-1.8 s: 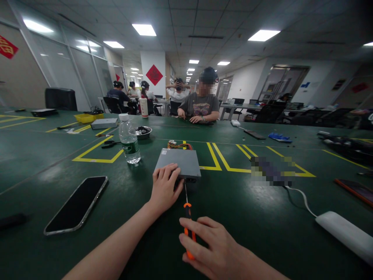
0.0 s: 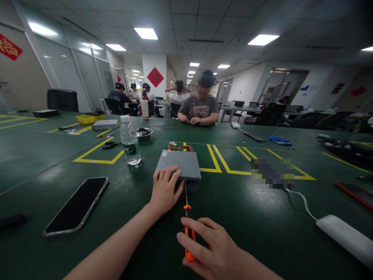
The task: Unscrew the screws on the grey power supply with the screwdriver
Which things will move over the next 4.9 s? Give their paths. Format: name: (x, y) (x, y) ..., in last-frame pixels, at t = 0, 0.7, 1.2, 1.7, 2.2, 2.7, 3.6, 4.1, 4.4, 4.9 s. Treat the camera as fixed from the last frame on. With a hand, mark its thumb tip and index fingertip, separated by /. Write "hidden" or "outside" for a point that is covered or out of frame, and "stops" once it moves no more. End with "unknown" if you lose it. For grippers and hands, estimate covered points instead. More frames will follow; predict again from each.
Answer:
orange and black screwdriver: (188, 221) (194, 220) (200, 218) (215, 217) (216, 215) (209, 220) (214, 220) (213, 221) stops
right hand: (186, 259)/(182, 239) (192, 253)/(194, 235) (206, 238)/(198, 232) (220, 233)/(211, 229) (220, 228)/(213, 225) (212, 247)/(202, 232) (208, 234)/(212, 221) (206, 232)/(208, 226) (212, 228)/(208, 231) (212, 227)/(207, 231)

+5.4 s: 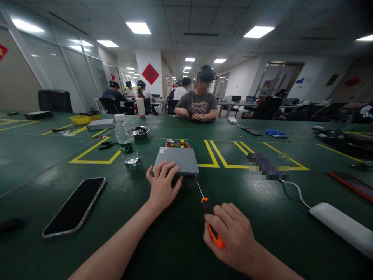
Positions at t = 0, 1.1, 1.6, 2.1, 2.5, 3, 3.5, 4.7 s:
orange and black screwdriver: (210, 212) (209, 212) (211, 211) (211, 212) (211, 210) (210, 212) (204, 214) (196, 211)
right hand: (210, 220)/(206, 221) (203, 225)/(203, 215) (206, 220)/(208, 212) (208, 216)/(207, 213) (207, 217)/(208, 210) (208, 216)/(206, 213) (205, 221)/(201, 220) (190, 229)/(194, 215)

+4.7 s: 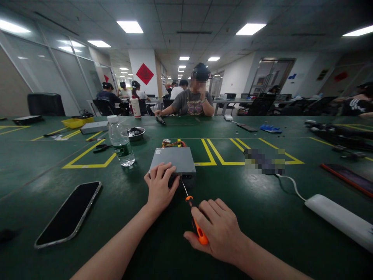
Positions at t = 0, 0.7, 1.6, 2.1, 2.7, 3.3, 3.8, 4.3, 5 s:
orange and black screwdriver: (194, 211) (197, 206) (196, 207) (195, 208) (198, 205) (198, 204) (198, 205) (199, 209) (210, 206)
right hand: (188, 230)/(191, 215) (199, 210)/(198, 211) (189, 218)/(194, 208) (188, 219)/(190, 206) (193, 212)/(196, 200) (196, 210)/(198, 202) (196, 210)/(196, 202) (198, 217)/(194, 218) (208, 209)/(204, 211)

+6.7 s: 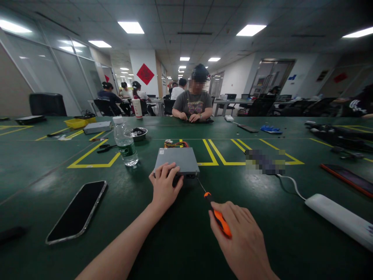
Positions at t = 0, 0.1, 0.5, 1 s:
right hand: (219, 211)/(212, 210) (219, 211)/(212, 210) (220, 210)/(221, 210) (217, 210)/(223, 206)

